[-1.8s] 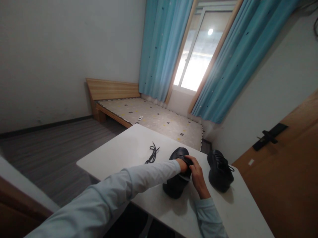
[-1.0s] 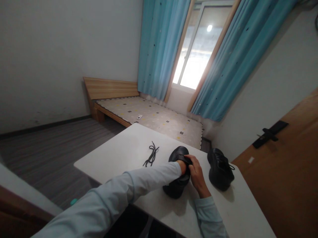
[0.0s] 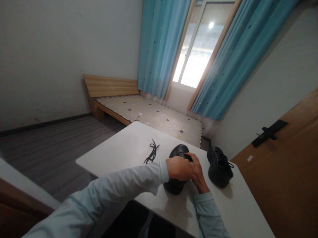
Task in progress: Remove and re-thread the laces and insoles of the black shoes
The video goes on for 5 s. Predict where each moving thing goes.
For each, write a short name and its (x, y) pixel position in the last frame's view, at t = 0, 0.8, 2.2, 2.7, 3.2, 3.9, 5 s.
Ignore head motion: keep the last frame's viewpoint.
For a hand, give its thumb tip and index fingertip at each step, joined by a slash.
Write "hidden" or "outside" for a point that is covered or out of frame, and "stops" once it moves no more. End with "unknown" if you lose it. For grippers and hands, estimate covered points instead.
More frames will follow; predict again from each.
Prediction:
black shoe: (177, 177) (178, 167) (176, 168) stops
black shoelace: (153, 152) (153, 152) (154, 155) (158, 158) (157, 159) (154, 153) (153, 149)
right hand: (190, 162)/(185, 155) (187, 160)/(186, 152) (188, 162)/(182, 155) (184, 157)/(181, 156) (180, 153)/(179, 150) (179, 151)/(178, 150) (182, 149)/(181, 150)

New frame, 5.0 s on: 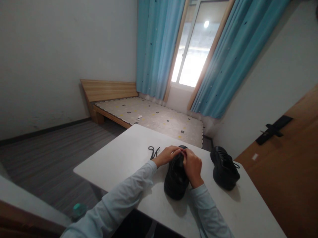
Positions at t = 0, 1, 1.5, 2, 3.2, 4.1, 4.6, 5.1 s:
black shoelace: (154, 154) (154, 154) (154, 153) (155, 153) (152, 155) (153, 156) (162, 163) (194, 160)
left hand: (180, 151)/(184, 151) (183, 150)/(184, 154) (187, 153)/(187, 155) (190, 156)/(191, 156) (192, 156)/(191, 157) (191, 156)/(193, 155) (187, 157)/(189, 151) (185, 166)/(186, 149)
right hand: (184, 153)/(183, 153) (193, 155)/(192, 153) (196, 159)/(196, 156) (195, 159)/(196, 158) (192, 158)/(195, 160) (192, 158)/(193, 162) (193, 155)/(195, 160) (212, 148)/(212, 153)

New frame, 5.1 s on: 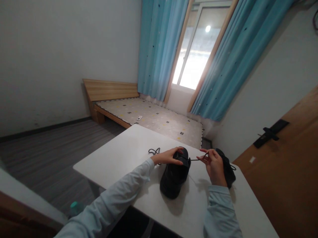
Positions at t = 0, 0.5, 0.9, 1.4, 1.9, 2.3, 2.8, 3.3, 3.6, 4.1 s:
black shoelace: (191, 160) (192, 161) (162, 159) (163, 154) (162, 158) (160, 167) (159, 169) (159, 170) (159, 169) (165, 161)
left hand: (182, 165)/(184, 150) (175, 145)/(177, 145) (160, 158)/(154, 156) (159, 144)/(159, 143) (174, 145)/(172, 140) (181, 152)/(178, 148) (184, 157)/(182, 152) (184, 158)/(182, 151) (182, 151)/(183, 150) (179, 141)/(177, 142)
right hand: (209, 148)/(208, 154) (209, 149)/(205, 152) (188, 151)/(186, 156) (188, 151)/(186, 156) (190, 151)/(188, 155) (189, 150)/(187, 155) (188, 151)/(186, 156) (184, 152)/(185, 154) (179, 156)/(189, 145) (177, 158)/(187, 148)

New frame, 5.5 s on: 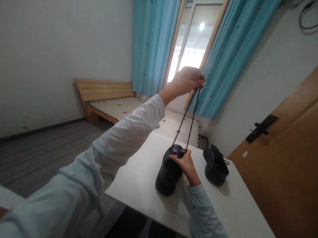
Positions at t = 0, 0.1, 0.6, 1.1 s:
black shoelace: (189, 122) (193, 119) (194, 117) (171, 135)
left hand: (204, 82)/(202, 85) (211, 81)/(208, 82) (214, 80)/(212, 82) (186, 99)/(186, 100)
right hand: (171, 155)/(183, 149) (171, 155)/(183, 149) (171, 156)/(183, 148) (189, 145)/(183, 147)

